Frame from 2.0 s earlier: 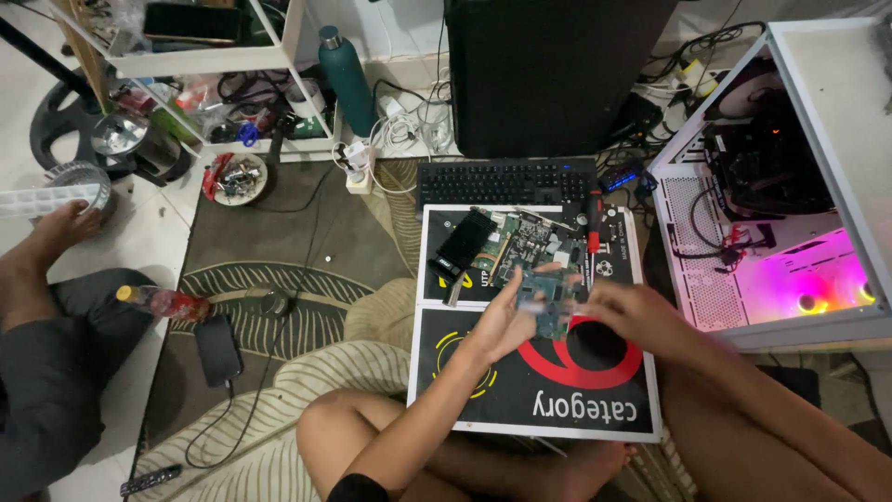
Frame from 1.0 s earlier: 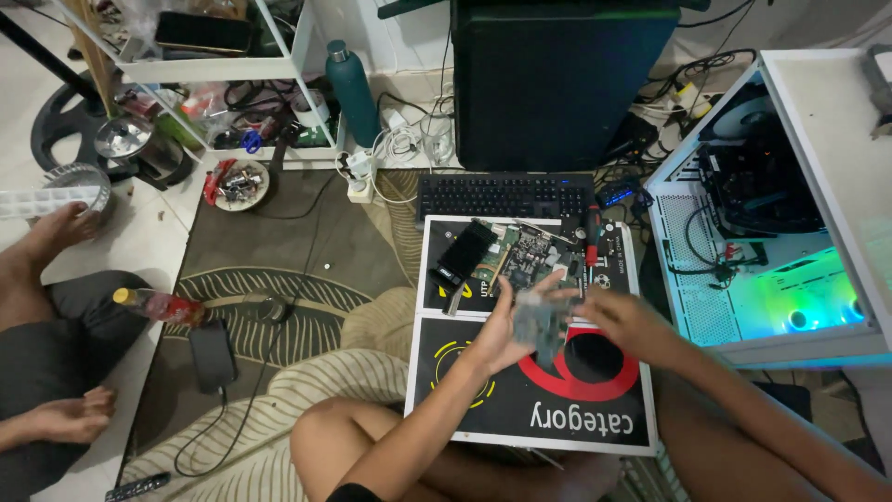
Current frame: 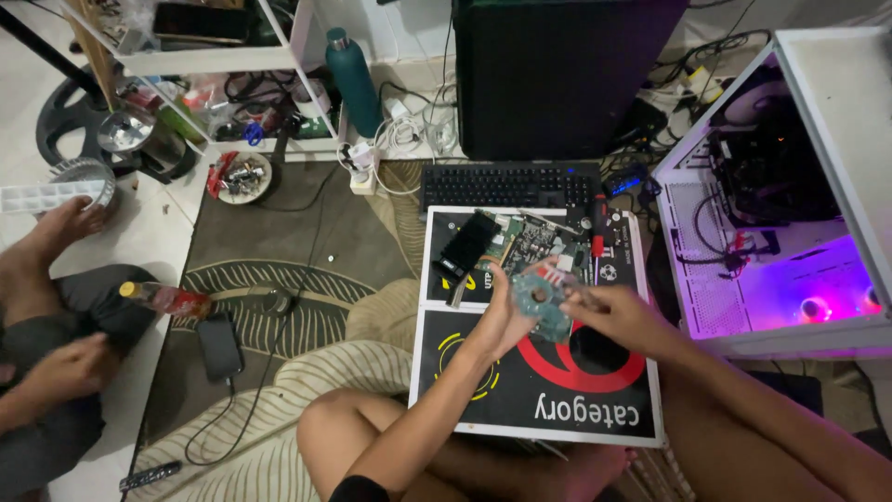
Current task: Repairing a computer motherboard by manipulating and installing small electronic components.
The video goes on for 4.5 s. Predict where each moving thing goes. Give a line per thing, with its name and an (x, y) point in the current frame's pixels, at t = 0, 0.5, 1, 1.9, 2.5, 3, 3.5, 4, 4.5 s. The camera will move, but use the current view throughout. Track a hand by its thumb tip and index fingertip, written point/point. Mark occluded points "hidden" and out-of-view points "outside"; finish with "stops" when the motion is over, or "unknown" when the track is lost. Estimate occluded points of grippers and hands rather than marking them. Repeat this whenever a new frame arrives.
toothbrush: (584, 294) (575, 295) (574, 302) (572, 311) (573, 292) stops
left hand: (484, 263)/(556, 257) (486, 247)/(543, 254) (490, 253)/(549, 255) (498, 257)/(553, 262) (515, 263)/(563, 265) (505, 253)/(553, 253) (515, 262)/(564, 263) (522, 265)/(571, 270) (514, 264)/(564, 265)
right hand: (568, 315)/(574, 321) (592, 302)/(585, 309) (592, 307)/(582, 303) (589, 315)/(580, 315) (587, 302)/(578, 293) (594, 296)/(588, 290) (591, 299)/(584, 293) (583, 301)/(576, 300) (590, 295)/(584, 290)

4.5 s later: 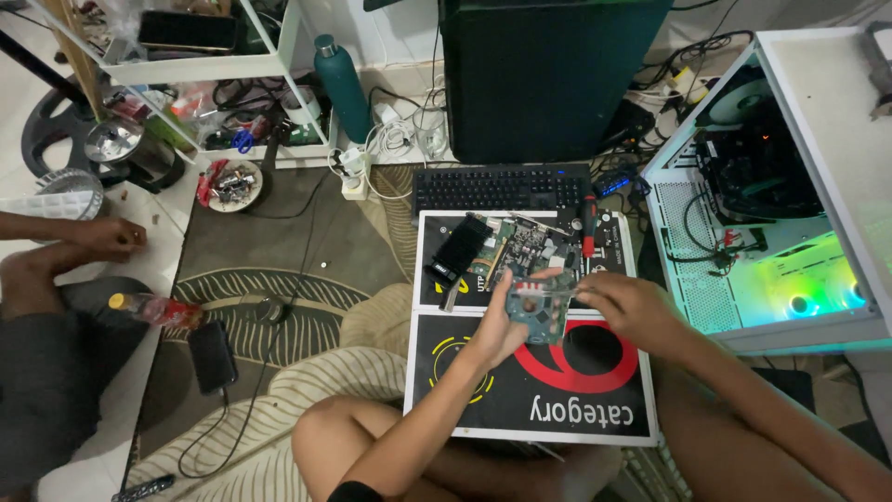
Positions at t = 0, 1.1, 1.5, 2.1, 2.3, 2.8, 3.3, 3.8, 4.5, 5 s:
small teal circuit board: (538, 310) (534, 310) (531, 306) (549, 317) (549, 319) (549, 323) (556, 328) (563, 331) (554, 328) (554, 326)
toothbrush: (571, 293) (579, 293) (598, 279) (598, 280) (596, 298) (589, 311) (587, 305) (587, 306) (589, 314) (588, 314)
left hand: (507, 267)/(556, 267) (497, 268)/(547, 270) (491, 266)/(536, 269) (554, 321)/(559, 300) (555, 321)/(561, 306) (559, 326)/(554, 330) (559, 335)/(557, 337) (564, 334)/(560, 339) (560, 331)/(553, 338) (560, 330)/(552, 339)
right hand: (582, 296)/(576, 292) (594, 299)/(589, 291) (615, 282)/(609, 282) (613, 284)/(597, 283) (594, 293)/(598, 308) (582, 317)/(600, 310) (582, 304)/(595, 311) (578, 309)/(595, 315) (575, 321)/(592, 318) (582, 315)/(595, 315)

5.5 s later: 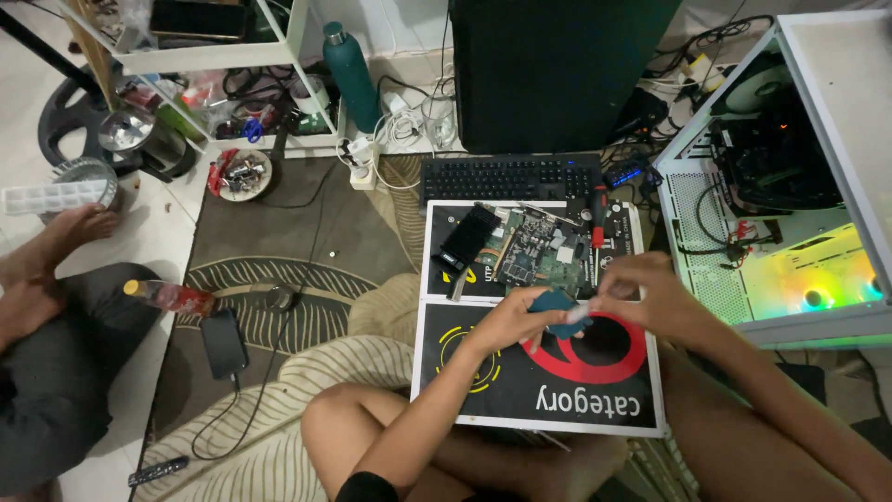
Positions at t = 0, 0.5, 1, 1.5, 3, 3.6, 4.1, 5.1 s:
toothbrush: (601, 304) (604, 313) (599, 310) (598, 307) (599, 292) (613, 272) stops
right hand: (590, 310)/(606, 304) (594, 323)/(606, 316) (588, 318)/(602, 315) (587, 306)/(602, 312) (595, 298)/(606, 297) (598, 276)/(616, 277) stops

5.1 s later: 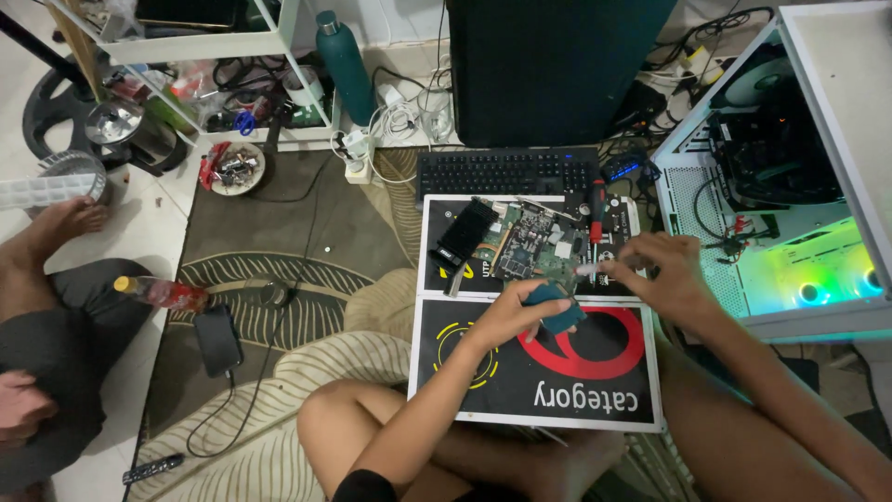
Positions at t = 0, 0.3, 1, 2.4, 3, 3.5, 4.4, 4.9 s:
toothbrush: (616, 266) (614, 273) (611, 276) (615, 287) (606, 293) (606, 294) (626, 263) (601, 276)
left hand: (567, 308)/(564, 310) (568, 307)/(564, 313) (566, 314)/(561, 319) (574, 316)/(565, 322) (572, 318)/(564, 321) (574, 322)/(567, 319) (571, 310)/(573, 304) (539, 267)/(558, 253)
right hand: (602, 272)/(621, 273) (605, 273)/(614, 279) (602, 282)/(613, 279) (602, 283)/(619, 291) (595, 292)/(613, 296) (597, 295)/(610, 300) (622, 265)/(629, 273) (623, 291)/(614, 291)

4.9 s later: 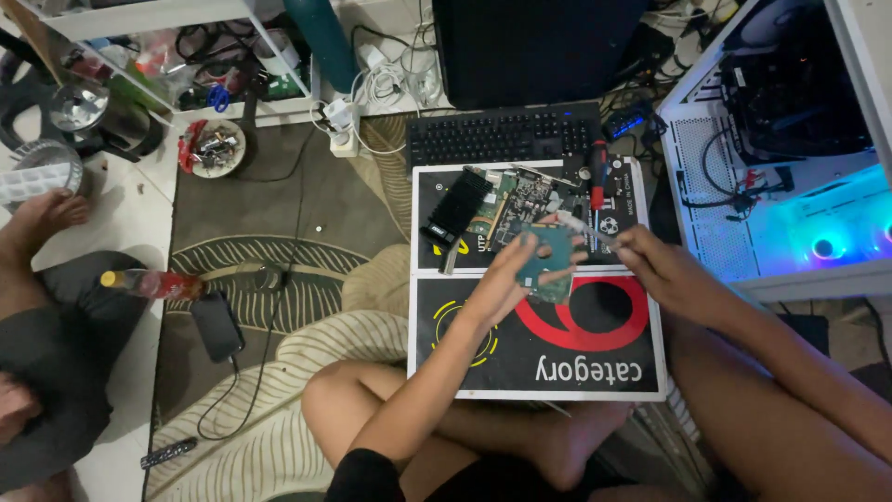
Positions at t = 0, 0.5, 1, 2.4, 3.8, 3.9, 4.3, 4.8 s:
small teal circuit board: (545, 261) (539, 258) (537, 260) (539, 277) stops
toothbrush: (604, 238) (591, 259) (590, 253) (580, 271) (579, 278) (587, 256) (580, 268) (580, 262)
left hand: (536, 233)/(557, 216) (496, 220)/(539, 205) (497, 220)/(535, 209) (485, 224)/(561, 220) (488, 221)/(553, 223) stops
right hand: (627, 253)/(617, 254) (612, 273)/(603, 261) (611, 269)/(606, 260) (591, 280)/(594, 284) (601, 284)/(599, 291) (612, 267)/(608, 269) (599, 282)/(600, 275) (601, 275)/(601, 269)

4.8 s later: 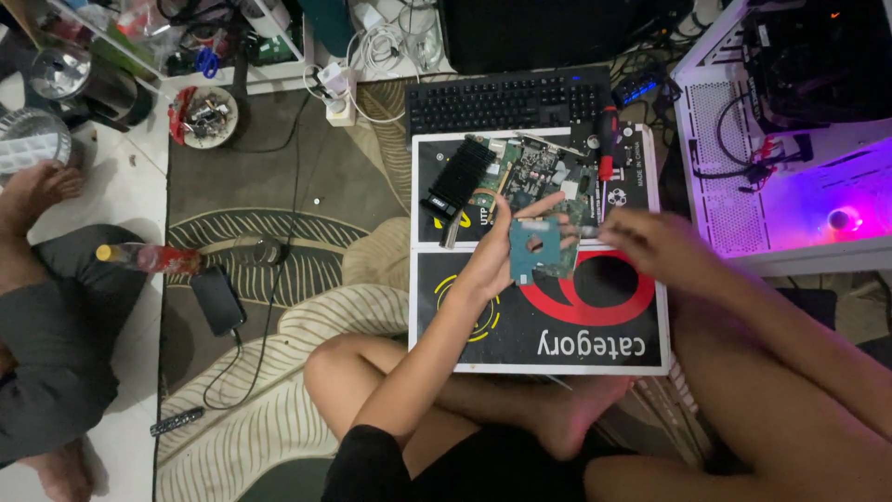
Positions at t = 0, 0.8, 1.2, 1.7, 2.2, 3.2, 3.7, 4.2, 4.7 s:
small teal circuit board: (538, 247) (542, 248) (540, 249) (535, 245) (530, 234) (548, 231) (556, 225) stops
toothbrush: (585, 231) (575, 247) (581, 225) (584, 231) (574, 252) (610, 180) (591, 208) (593, 214) (597, 203)
left hand: (493, 193)/(560, 194) (471, 187)/(570, 194) (467, 188)/(568, 193) (458, 190)/(555, 186) (473, 190)/(533, 185) (557, 217)/(577, 200) (584, 253)/(570, 227) (591, 260)/(562, 226) (593, 261)/(569, 215)
right hand: (607, 244)/(607, 239) (593, 254)/(597, 263) (600, 242)/(604, 236) (604, 246)/(603, 243) (594, 267)/(589, 255) (633, 202)/(632, 193) (616, 220)/(603, 209) (615, 218)/(599, 220) (615, 212)/(601, 208)

